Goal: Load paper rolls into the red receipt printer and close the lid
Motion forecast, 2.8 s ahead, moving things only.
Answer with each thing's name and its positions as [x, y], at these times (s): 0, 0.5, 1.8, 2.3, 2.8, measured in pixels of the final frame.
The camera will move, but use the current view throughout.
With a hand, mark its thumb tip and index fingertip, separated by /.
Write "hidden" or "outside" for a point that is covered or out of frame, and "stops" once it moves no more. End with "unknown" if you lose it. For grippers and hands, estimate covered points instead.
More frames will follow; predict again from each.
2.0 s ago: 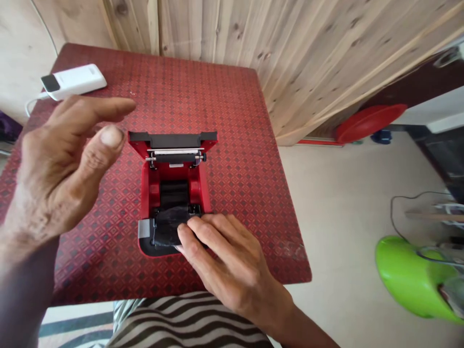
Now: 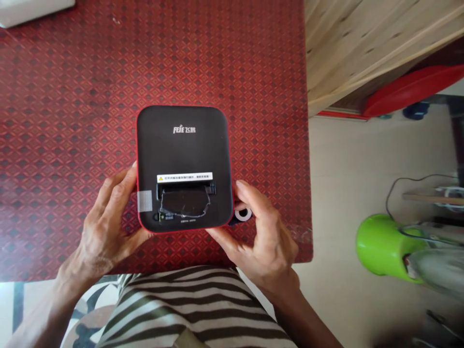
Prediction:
red and black receipt printer: [184, 169] [182, 161] [180, 161] [183, 159] [178, 153]
left hand: [155, 214]/[139, 167] [135, 189]/[134, 158] unknown
right hand: [207, 213]/[235, 181] [220, 222]/[258, 178] [225, 212]/[236, 178] [280, 220]/[283, 169] [185, 156]/[178, 161]

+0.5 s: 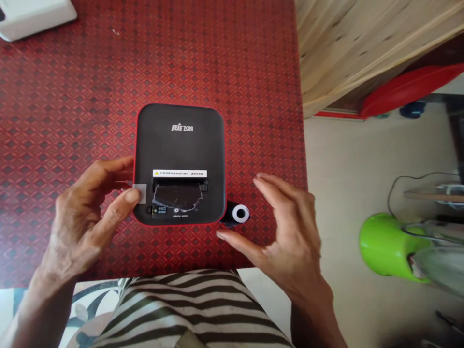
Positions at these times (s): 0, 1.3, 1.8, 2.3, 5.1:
black paper roll with white core: hidden hidden [178, 162] [174, 166] [230, 133]
black paper roll with white core: [236, 213] [236, 213] [236, 213] hidden [229, 186]
right hand: [218, 225]/[253, 180] [223, 215]/[233, 181] [273, 221]/[275, 172] [182, 161]/[176, 166] [225, 198]/[227, 178]

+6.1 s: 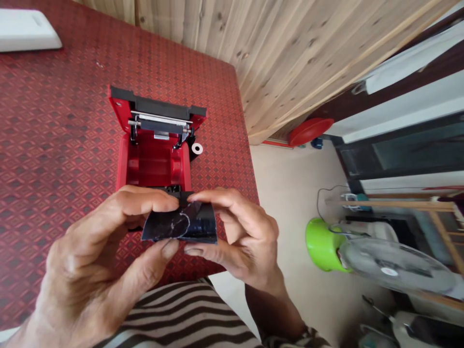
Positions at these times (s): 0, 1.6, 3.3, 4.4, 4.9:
black paper roll with white core: [185, 222] [148, 228] [140, 216] [153, 220] [157, 242]
left hand: [164, 237]/[173, 208] [154, 237]/[148, 223] [131, 240]/[110, 210] [127, 232]/[127, 236] unknown
right hand: [183, 256]/[193, 198] [167, 264]/[172, 220] [214, 235]/[167, 231] [261, 220]/[183, 209] [176, 278]/[189, 285]

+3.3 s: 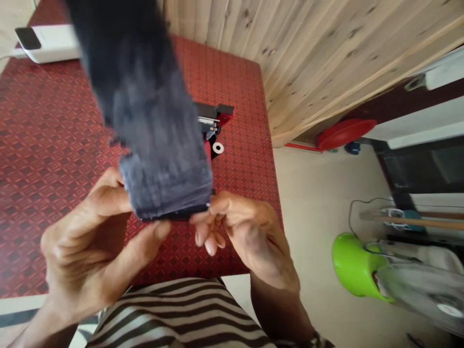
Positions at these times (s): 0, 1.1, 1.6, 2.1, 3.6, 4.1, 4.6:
black paper roll with white core: [173, 205] [184, 210] [189, 230] [167, 193] [182, 192] [195, 201] [181, 161]
left hand: [161, 227]/[156, 194] [156, 220]/[159, 222] unknown
right hand: [246, 228]/[193, 223] [300, 216]/[213, 202] [211, 262]/[218, 272] [260, 213]/[231, 185] [231, 194]/[202, 178] [196, 222]/[189, 190] [184, 168]/[179, 156]

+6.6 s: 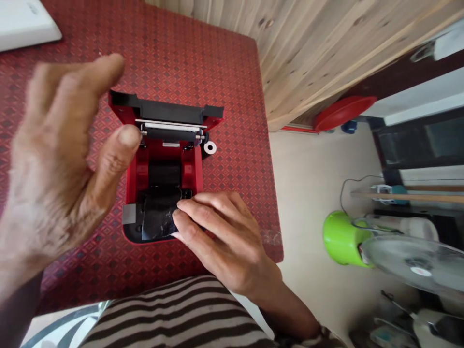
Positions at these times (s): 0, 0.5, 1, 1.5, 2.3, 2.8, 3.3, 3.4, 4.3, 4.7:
red and black receipt printer: [165, 176] [166, 181] [165, 184] [166, 186] [167, 184] [166, 177] stops
black paper roll with white core: [165, 175] hidden hidden hidden hidden [164, 175] [158, 180] [157, 180] [211, 185] [208, 186]
left hand: [127, 131]/[114, 63] [136, 200]/[164, 161] [161, 247]/[161, 191] unknown
right hand: [177, 228]/[174, 219] [176, 231]/[178, 212] [169, 239]/[179, 200] [215, 232]/[228, 189] [213, 222]/[211, 192] [224, 203]/[220, 186] [156, 163]/[155, 170] [157, 165]/[155, 169] [210, 190]/[208, 180] [222, 170]/[224, 150]

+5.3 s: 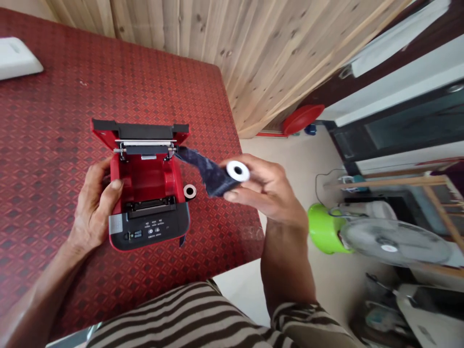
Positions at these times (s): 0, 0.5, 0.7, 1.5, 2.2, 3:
black paper roll with white core: [231, 177] [159, 216] [147, 192] [140, 179] [142, 187] [146, 185]
left hand: [119, 181]/[120, 160] [118, 183]/[121, 163] [120, 182]/[121, 162] [121, 181]/[122, 162] [122, 181]/[122, 162] [80, 149]/[98, 123]
right hand: [219, 198]/[215, 171] [168, 229]/[153, 213] [149, 200]/[140, 189] [148, 180]/[142, 182] [146, 181]/[146, 189] [152, 222]/[144, 212]

